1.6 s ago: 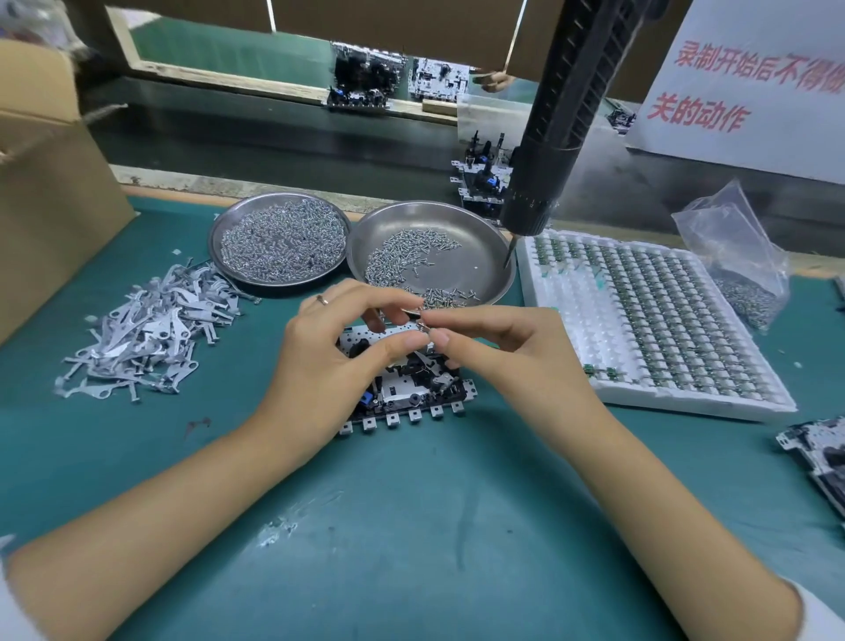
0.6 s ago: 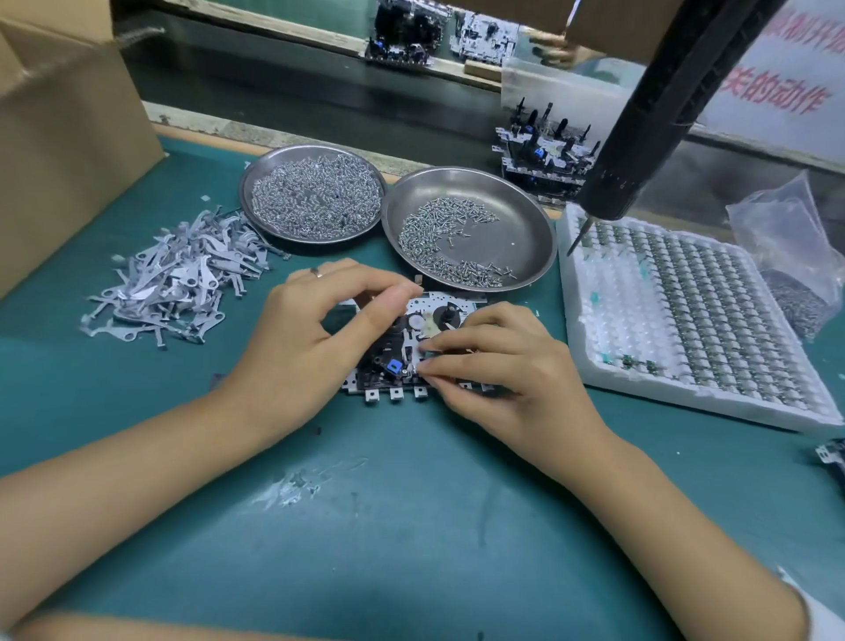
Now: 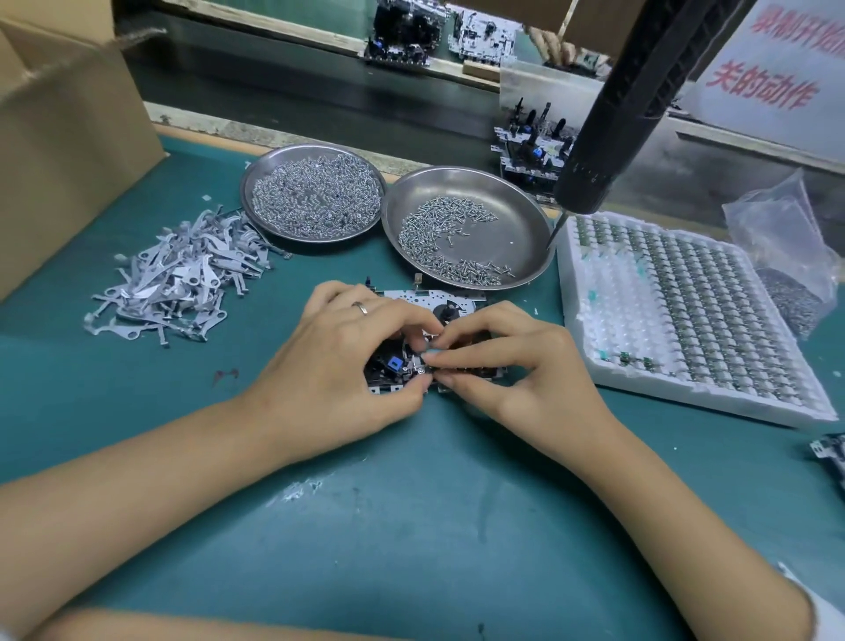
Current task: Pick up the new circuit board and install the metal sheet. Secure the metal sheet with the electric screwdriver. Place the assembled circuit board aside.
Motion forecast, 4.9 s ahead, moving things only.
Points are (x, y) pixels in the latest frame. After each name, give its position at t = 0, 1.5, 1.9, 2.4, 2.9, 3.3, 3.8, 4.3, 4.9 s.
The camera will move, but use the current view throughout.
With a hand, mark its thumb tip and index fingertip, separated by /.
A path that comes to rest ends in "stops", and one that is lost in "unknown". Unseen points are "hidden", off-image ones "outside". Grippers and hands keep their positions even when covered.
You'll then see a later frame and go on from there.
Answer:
black electric screwdriver: (636, 82) (620, 98) (616, 104) (654, 121) (618, 125) outside stops
black and silver circuit board: (420, 346) (423, 343) (422, 344) (430, 342) (429, 344) (413, 346) (451, 411) outside outside
left hand: (434, 376)/(440, 332) (438, 375)/(440, 357) (438, 376)/(437, 358) (441, 376)/(446, 352) (435, 377)/(442, 348) (381, 251)/(401, 236) (371, 254)/(390, 249) (394, 277)/(407, 267) (399, 281)/(410, 268)
right hand: (435, 375)/(424, 355) (493, 153)/(530, 137) (486, 160)/(522, 144) (538, 140)/(570, 138) (501, 153)/(538, 143) (410, 332)/(445, 283) (399, 446)/(430, 331) outside (561, 453)/(539, 434)

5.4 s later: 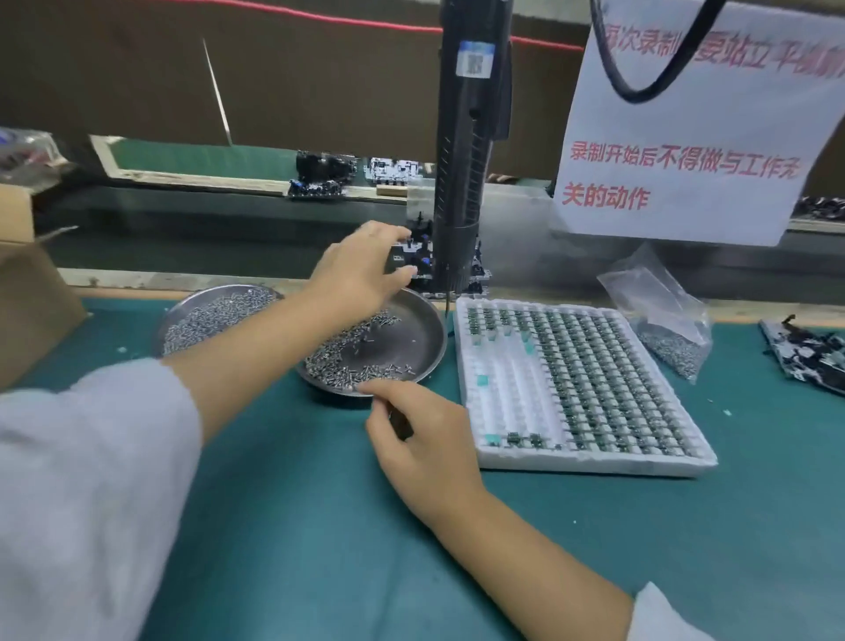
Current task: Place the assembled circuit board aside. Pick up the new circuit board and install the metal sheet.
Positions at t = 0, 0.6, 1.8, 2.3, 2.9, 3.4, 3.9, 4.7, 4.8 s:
black and silver circuit board: (422, 248) (391, 192) (277, 473) stops
thin silver metal sheet lever: hidden hidden hidden (140, 395) (119, 404) (130, 400) (316, 461) (307, 473) (306, 474)
left hand: (411, 263)/(405, 228) (382, 221)/(365, 183) (164, 382)/(162, 397) (148, 387)/(149, 401) (131, 375)/(143, 382) (142, 368)/(155, 383) (301, 471)/(320, 465) (299, 480)/(306, 452) (301, 482)/(305, 451)
right hand: (378, 402)/(357, 383) (388, 380)/(378, 341) (300, 498)/(287, 449) (311, 473)/(302, 451) (318, 469)/(307, 453) (321, 463)/(309, 450) (334, 444)/(321, 430) (341, 457)/(318, 446) (341, 459)/(318, 447)

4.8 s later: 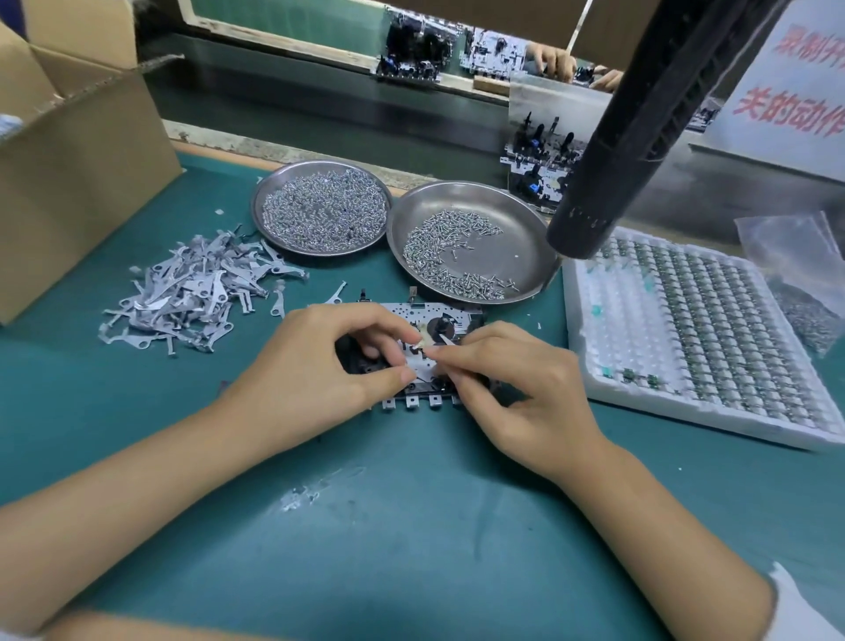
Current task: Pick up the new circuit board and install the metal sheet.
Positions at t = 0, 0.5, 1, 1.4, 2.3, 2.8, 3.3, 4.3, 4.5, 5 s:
thin silver metal sheet lever: (420, 367) (427, 372) (422, 379) (426, 368) (454, 352) (450, 355) (447, 350) (462, 349) stops
left hand: (415, 374)/(427, 344) (423, 372)/(433, 350) (414, 367)/(432, 336) (419, 370)/(434, 331) (330, 227)/(331, 204) (326, 199)/(331, 200) (323, 220)/(322, 219) (415, 240)/(424, 241) (489, 301)/(510, 277) (497, 304)/(513, 267)
right hand: (453, 360)/(432, 344) (447, 363)/(432, 345) (439, 374)/(441, 375) (447, 358)/(444, 365) (455, 342)/(451, 356) (453, 340)/(448, 355) (455, 337)/(449, 354) (471, 318)/(455, 326) (472, 323)/(457, 318) (487, 315)/(472, 336)

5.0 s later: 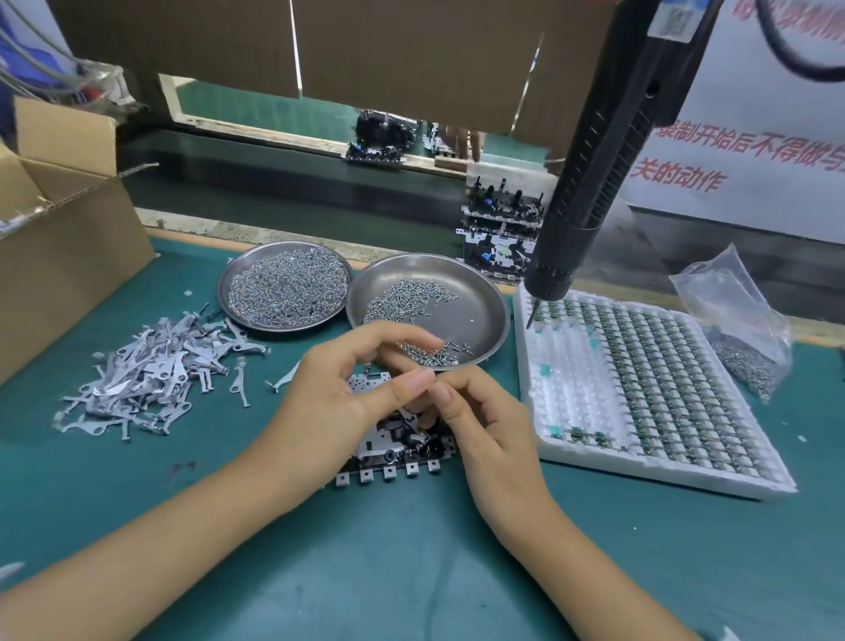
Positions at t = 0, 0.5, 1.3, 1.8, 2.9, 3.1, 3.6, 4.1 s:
left hand: (434, 377)/(445, 343) (432, 372)/(448, 333) (261, 241)/(269, 234) (387, 353)/(391, 345) (416, 391)/(403, 353) (416, 391)/(403, 354) (412, 397)/(413, 365) (404, 385)/(411, 370)
right hand: (429, 386)/(418, 407) (438, 377)/(421, 396) (370, 286)/(356, 276) (426, 346)/(426, 345) (410, 383)/(402, 373) (409, 382)/(401, 372) (411, 394)/(400, 388) (554, 324)/(535, 320)

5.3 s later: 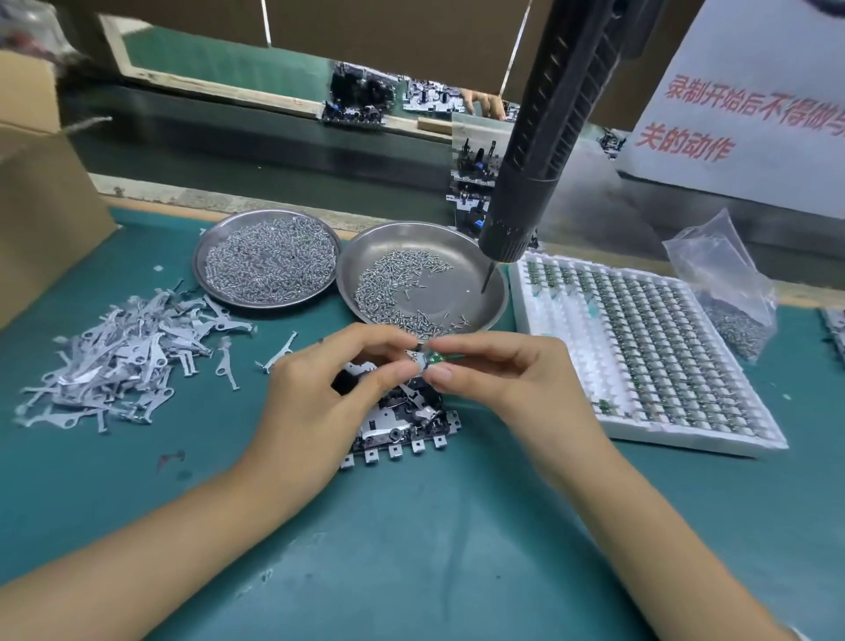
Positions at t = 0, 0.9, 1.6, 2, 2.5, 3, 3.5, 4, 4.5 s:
black electric screwdriver: (561, 99) (561, 99) (561, 99) (561, 99) (561, 99) (561, 99) (561, 99) (637, 29) (527, 159)
black and silver circuit board: (396, 414) (396, 414) (396, 414) (396, 414) (396, 414) (363, 409) (368, 407) (378, 404) (376, 405)
small silver and green component: (425, 357) (423, 360) (381, 408) (378, 417) (380, 416) (377, 421) (380, 420) stops
left hand: (418, 366)/(424, 340) (423, 369)/(427, 349) (353, 357)/(356, 325) (341, 350)/(362, 354) (347, 361)/(370, 371) (376, 440)/(384, 395) (383, 442)/(392, 396) (379, 443)/(388, 417) (384, 449)/(388, 419)
right hand: (430, 377)/(431, 341) (425, 369)/(419, 342) (390, 417)/(378, 400) (378, 429)/(371, 421) (377, 426)/(372, 422) (385, 436)/(370, 427) (390, 436)/(376, 418) (523, 114)/(657, 35) (433, 211)/(454, 224)

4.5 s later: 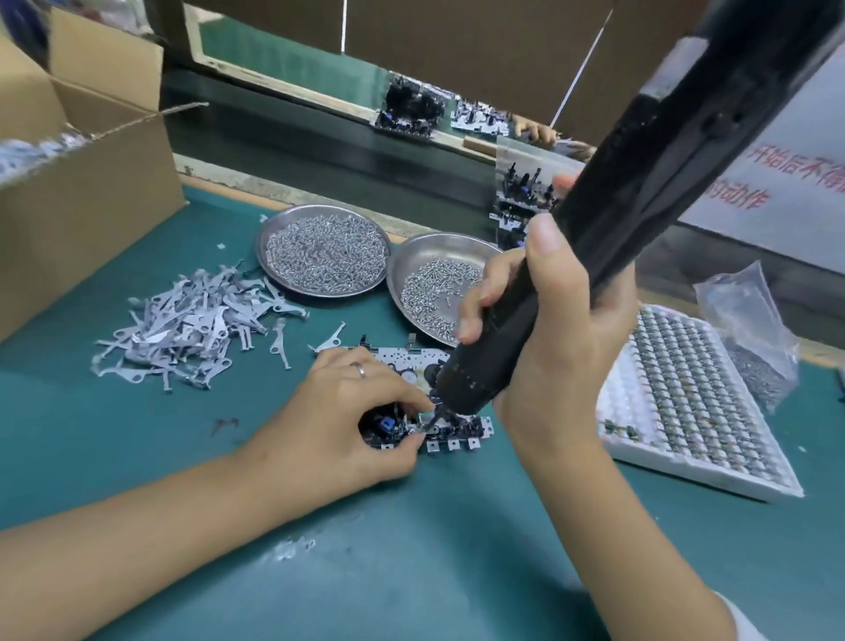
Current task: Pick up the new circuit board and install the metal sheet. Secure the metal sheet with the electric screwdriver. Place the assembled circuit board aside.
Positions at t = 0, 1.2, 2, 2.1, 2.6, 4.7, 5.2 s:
black electric screwdriver: (627, 192) (594, 226) (624, 182) (791, 93) stops
black and silver circuit board: (419, 400) (415, 401) (423, 404) (423, 404) (455, 481) outside hidden
black and silver circuit board: (526, 196) (526, 196) (526, 196) (526, 196) (526, 196) (572, 204) (435, 329)
left hand: (422, 444)/(427, 416) (419, 438)/(426, 415) (437, 420)/(438, 377) (413, 361)/(423, 338) (361, 308)/(380, 300) (504, 213)/(510, 207) (308, 375)/(391, 328)
right hand: (531, 226)/(539, 241) (520, 243)/(541, 239) (572, 289)/(621, 255) (531, 348)/(548, 318) (380, 557)/(391, 537) (487, 361)/(511, 293) (531, 387)/(541, 349)

